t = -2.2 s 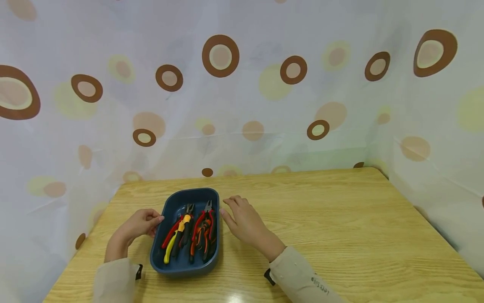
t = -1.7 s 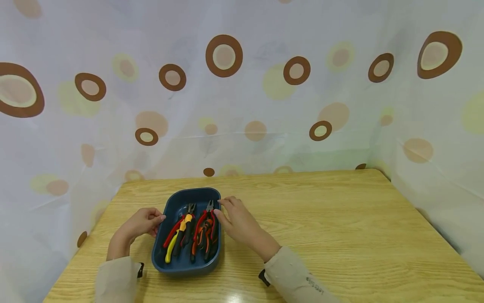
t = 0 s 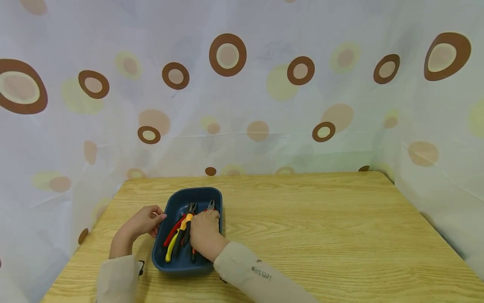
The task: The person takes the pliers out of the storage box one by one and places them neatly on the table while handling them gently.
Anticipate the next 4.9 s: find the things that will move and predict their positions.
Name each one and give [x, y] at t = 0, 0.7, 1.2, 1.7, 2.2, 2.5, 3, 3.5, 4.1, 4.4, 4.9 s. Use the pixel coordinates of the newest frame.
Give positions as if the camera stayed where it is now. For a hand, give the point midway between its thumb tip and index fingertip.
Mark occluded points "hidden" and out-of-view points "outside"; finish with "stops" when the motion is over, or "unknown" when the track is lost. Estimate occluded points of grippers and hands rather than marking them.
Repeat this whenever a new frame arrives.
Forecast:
red and black pliers with silver jaws: [208, 220] [209, 219] [209, 219] [209, 219] [207, 219] [206, 219] [202, 218] [202, 216] [202, 212] [206, 208] [217, 204]
right hand: [206, 224] [206, 219] [203, 218] [202, 219] [200, 219] [200, 218] [200, 222] [201, 221] [206, 217] [211, 214] [221, 210]

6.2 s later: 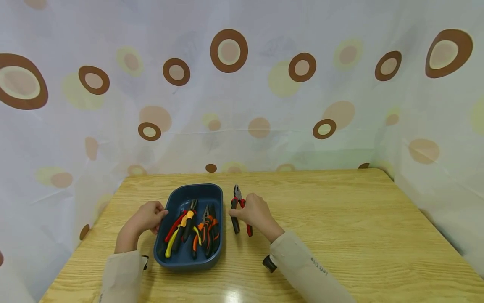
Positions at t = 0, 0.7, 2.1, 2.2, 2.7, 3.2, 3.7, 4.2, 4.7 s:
red and black pliers with silver jaws: [240, 208] [245, 216] [243, 219] stops
right hand: [243, 211] [246, 215] [240, 221] [240, 221] [240, 222] [243, 216] [228, 202] [213, 205] [202, 213]

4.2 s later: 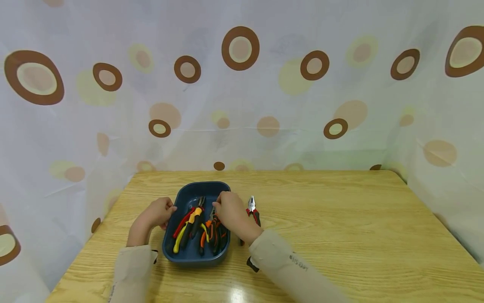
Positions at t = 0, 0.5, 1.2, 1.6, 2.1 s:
right hand: [221, 203] [210, 211] [207, 220] [207, 217] [199, 229]

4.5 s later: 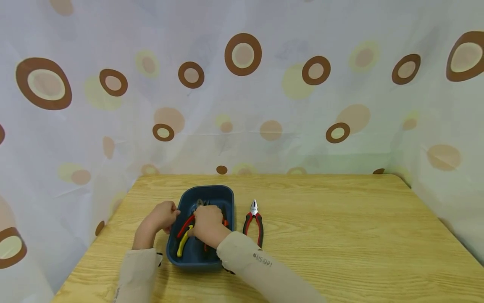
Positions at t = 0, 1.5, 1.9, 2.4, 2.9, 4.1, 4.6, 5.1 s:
black pliers with orange-yellow collars: hidden [203, 204] [210, 201] [225, 198] [238, 197] [261, 202] [274, 208] [277, 217]

